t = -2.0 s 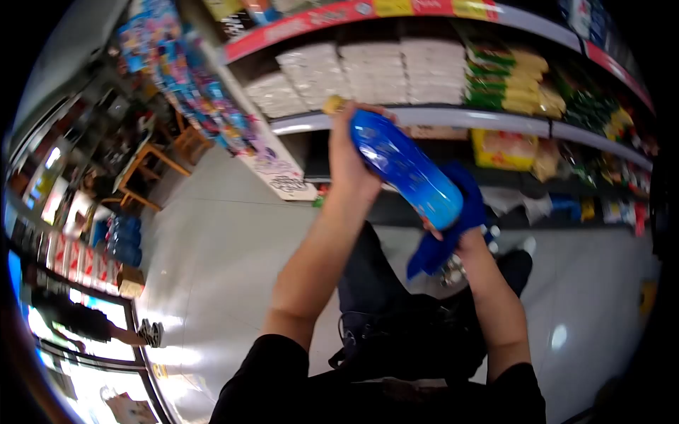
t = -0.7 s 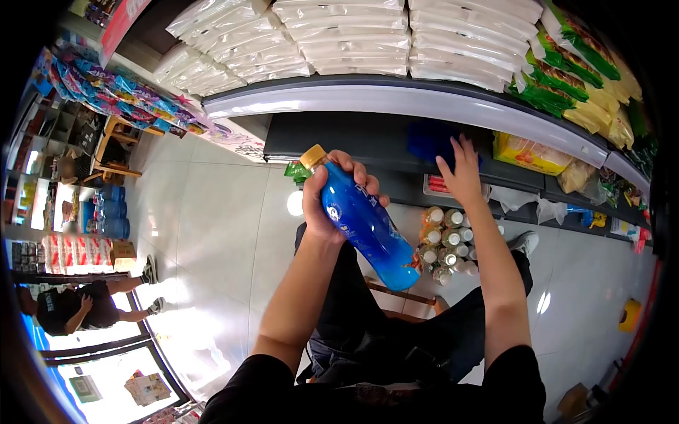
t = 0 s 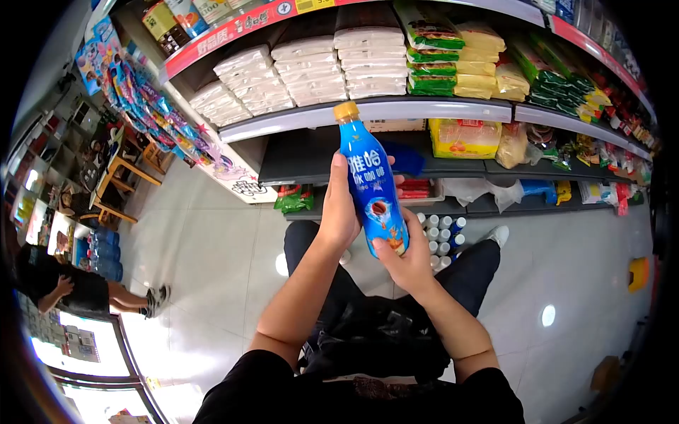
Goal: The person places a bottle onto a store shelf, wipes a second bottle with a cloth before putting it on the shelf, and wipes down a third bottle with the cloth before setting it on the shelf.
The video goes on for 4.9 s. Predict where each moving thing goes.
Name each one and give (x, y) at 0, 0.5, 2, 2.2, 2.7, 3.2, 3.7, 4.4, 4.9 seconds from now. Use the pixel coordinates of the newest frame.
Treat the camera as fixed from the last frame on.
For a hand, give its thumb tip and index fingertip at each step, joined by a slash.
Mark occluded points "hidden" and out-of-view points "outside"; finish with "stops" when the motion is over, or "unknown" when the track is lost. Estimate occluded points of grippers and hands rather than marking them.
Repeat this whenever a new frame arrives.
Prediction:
blue iced coffee bottle with gold cap: (371, 182) (347, 212) (322, 260) (325, 273) (381, 271) (385, 194) (399, 88) outside outside
left hand: (334, 153)/(380, 151) (299, 259)/(376, 214) (247, 329)/(380, 269) (265, 362)/(365, 251) (371, 406)/(331, 262) (390, 257)/(346, 169) (411, 136)/(365, 82) outside outside
right hand: (375, 242)/(391, 210) (343, 313)/(389, 243) (323, 337)/(390, 308) (322, 347)/(391, 319) (354, 349)/(391, 290) (399, 281)/(421, 164) (400, 100)/(413, 62) outside outside

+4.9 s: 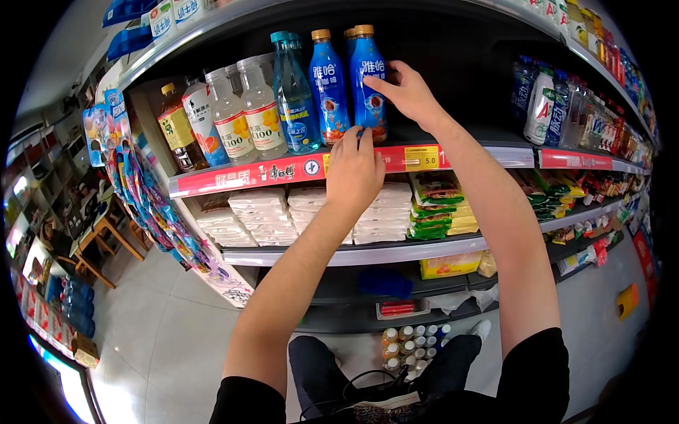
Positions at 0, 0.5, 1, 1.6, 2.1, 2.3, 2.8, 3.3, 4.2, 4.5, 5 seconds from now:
left hand: (375, 155)/(367, 130) (373, 162)/(364, 132) (373, 162)/(363, 134) (373, 162)/(364, 135) (374, 163)/(365, 136) (375, 162)/(366, 134) (376, 153)/(363, 132) (373, 139)/(358, 134) (373, 133)/(352, 134) (371, 134)/(353, 135) (333, 41)/(333, 35)
right hand: (365, 82)/(385, 66) (372, 127)/(384, 104) (368, 126)/(385, 105) (366, 127)/(387, 105) (368, 126)/(386, 106) (368, 127)/(388, 103) (369, 125)/(387, 108) (374, 110)/(383, 107) (383, 94)/(373, 102) (382, 97)/(373, 104) (390, 89)/(389, 92)

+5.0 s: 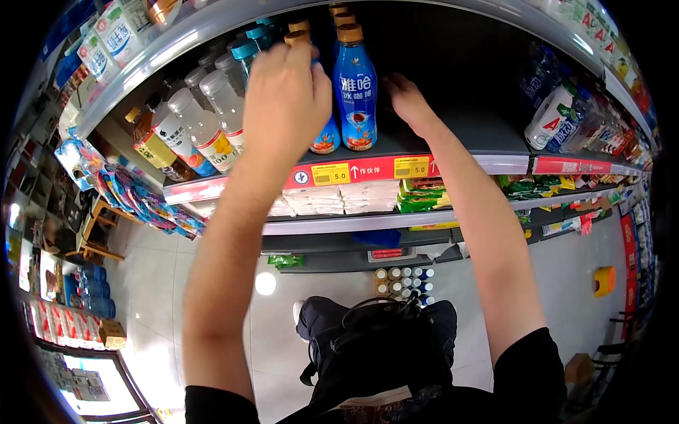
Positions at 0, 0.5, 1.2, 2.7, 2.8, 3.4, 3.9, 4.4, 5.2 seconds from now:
left hand: (314, 67)/(314, 51) (295, 13)/(292, 5) unknown
right hand: (384, 80)/(384, 75) (367, 76)/(369, 68) (364, 83)/(361, 73) (372, 77)/(368, 69) (371, 71)/(367, 65) (356, 70)/(352, 61) stops

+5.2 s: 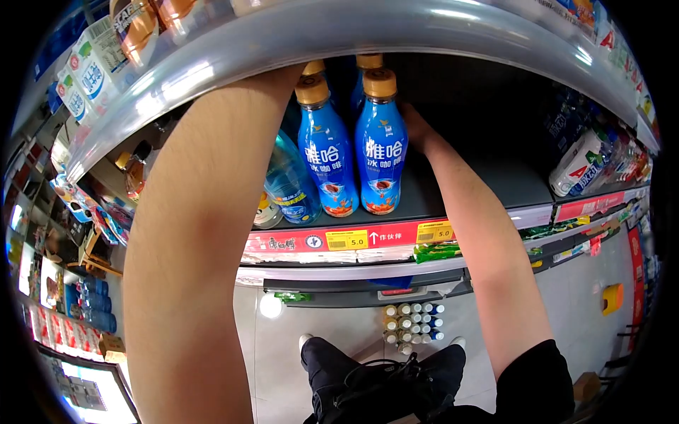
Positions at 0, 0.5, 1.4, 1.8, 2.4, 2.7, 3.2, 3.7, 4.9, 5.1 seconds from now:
right hand: (378, 110)/(373, 101) (427, 125)/(416, 119) (346, 243)/(356, 206) (348, 234)/(357, 198) (383, 229)/(390, 203) (395, 216)/(405, 192) (393, 224)/(403, 200) (397, 222)/(404, 199) (403, 357)/(405, 353) (397, 351)/(400, 348)

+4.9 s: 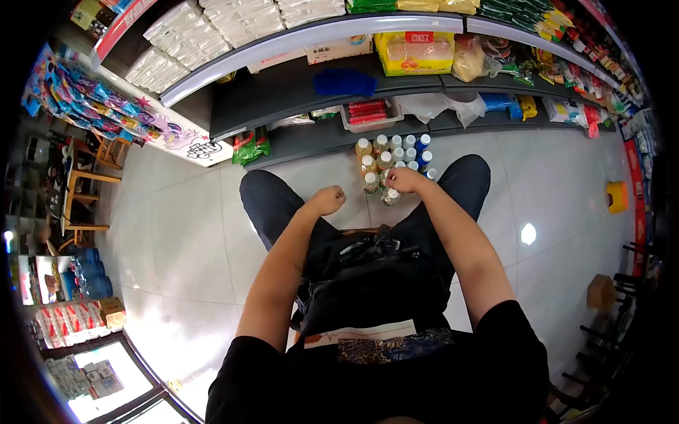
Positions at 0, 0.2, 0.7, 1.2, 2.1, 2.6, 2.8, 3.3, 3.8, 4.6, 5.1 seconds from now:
blue cleaning cloth: (345, 83) (345, 83) (345, 83) (345, 83) (345, 83) (341, 83) (342, 82) (381, 99) (445, 71) (457, 90) (467, 102)
clear bottle with green label and white cap: (370, 183) (370, 183) (368, 182) (363, 178) (336, 132) (326, 121) (326, 123) (331, 119) (375, 149) (375, 179) (385, 186)
left hand: (344, 197)/(341, 197) (348, 195)/(344, 195) (367, 189)/(367, 189) (367, 188)/(355, 177) (348, 141)/(337, 126) (335, 122)/(323, 113) (334, 124)/(324, 115) (343, 121)/(334, 107) (400, 168)/(397, 130) (417, 217)/(375, 133) (424, 226)/(384, 146)
right hand: (385, 185)/(389, 182) (377, 180)/(381, 179) (366, 179)/(365, 175) (366, 180)/(360, 171) (336, 120)/(335, 105) (326, 97)/(328, 80) (330, 95)/(330, 83) (409, 77)/(395, 71) (497, 85)/(476, 43) (507, 156)/(486, 67) (512, 176)/(494, 87)

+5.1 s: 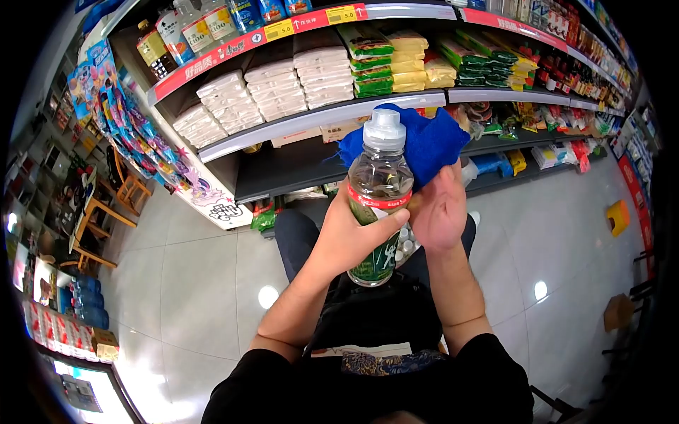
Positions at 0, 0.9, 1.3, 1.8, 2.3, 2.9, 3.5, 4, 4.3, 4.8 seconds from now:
blue cleaning cloth: (422, 143) (397, 153) (425, 168) (434, 184) (408, 144) (407, 168) (401, 161) (415, 147) (423, 164) (425, 172)
clear bottle with green label and white cap: (379, 199) (378, 207) (388, 233) (395, 246) (378, 205) (372, 201) (377, 239) (384, 223) (387, 222) (382, 225)
left hand: (404, 216)/(378, 177) (402, 218)/(362, 186) (402, 253)/(400, 213) (397, 272)/(408, 227) (399, 220)/(359, 190) (380, 215)/(353, 188) (383, 222)/(403, 219) (391, 242)/(384, 212) (385, 250)/(396, 231) (354, 250)/(399, 242)
right hand: (445, 169)/(431, 128) (390, 170)/(385, 141) (434, 201)/(387, 159) (449, 210)/(406, 177) (388, 158)/(391, 143) (376, 187)/(375, 176) (412, 176)/(389, 163) (424, 145)/(397, 144) (440, 150)/(396, 144) (448, 165)/(406, 150)

